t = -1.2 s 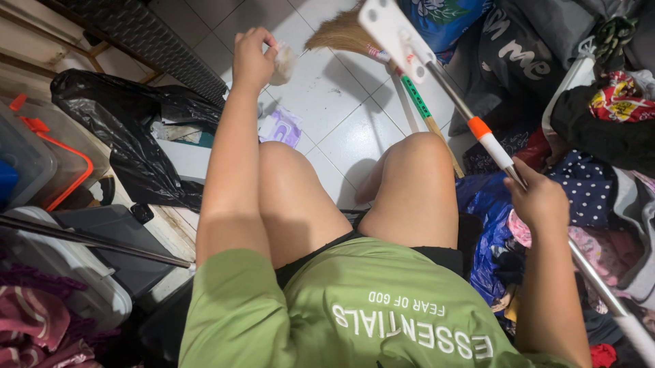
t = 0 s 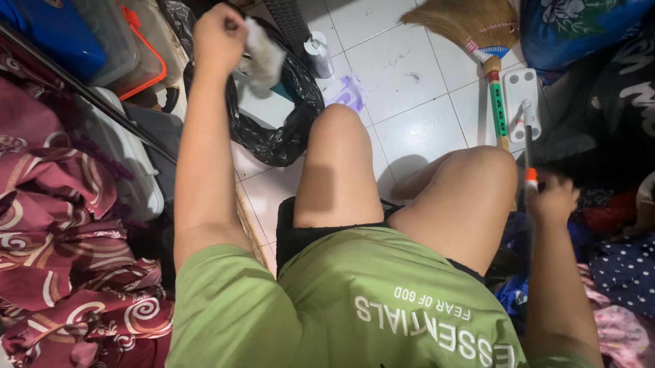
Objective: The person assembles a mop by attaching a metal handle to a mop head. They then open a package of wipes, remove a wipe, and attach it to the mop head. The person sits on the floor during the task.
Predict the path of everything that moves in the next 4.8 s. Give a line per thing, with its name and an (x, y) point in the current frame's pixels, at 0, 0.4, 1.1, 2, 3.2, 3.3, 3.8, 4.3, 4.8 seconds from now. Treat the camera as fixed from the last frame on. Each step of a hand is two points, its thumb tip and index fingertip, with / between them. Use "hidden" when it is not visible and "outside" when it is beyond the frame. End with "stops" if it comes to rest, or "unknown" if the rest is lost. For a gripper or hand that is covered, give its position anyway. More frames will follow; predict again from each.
white flat mop with metal handle: (529, 153) (523, 139) (505, 147) stops
straw broom with green handle: (492, 74) (492, 74) (492, 74) (489, 67) outside outside outside (466, 13) (510, 30)
crumpled dirty wipe: (262, 56) (268, 81) stops
left hand: (241, 26)/(238, 23) (247, 59)/(240, 40) (432, 81)/(434, 67) (403, 41)/(399, 32) (418, 84)/(406, 69) (420, 85)/(407, 68) (442, 94)/(436, 76) (428, 102)/(418, 83) (422, 99)/(413, 78)
right hand: (526, 183)/(540, 171) (510, 173)/(520, 162) (471, 187)/(488, 174) (488, 169)/(496, 166) (396, 15)/outside (430, 16)/outside (568, 49)/(573, 39) (561, 86)/(549, 65) (533, 97)/(537, 90)

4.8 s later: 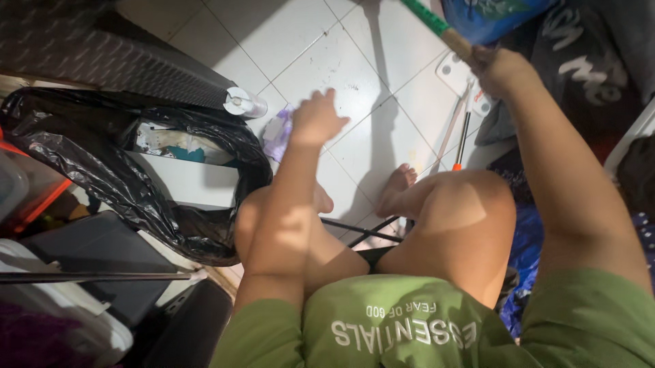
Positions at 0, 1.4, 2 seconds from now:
straw broom with green handle: (422, 12) (373, 61) outside
left hand: (347, 121)/(330, 96) (294, 112)/(285, 102) (298, 140)/(283, 138)
right hand: (473, 68)/(477, 55) (409, 144)/(407, 115) (398, 153)/(387, 128)

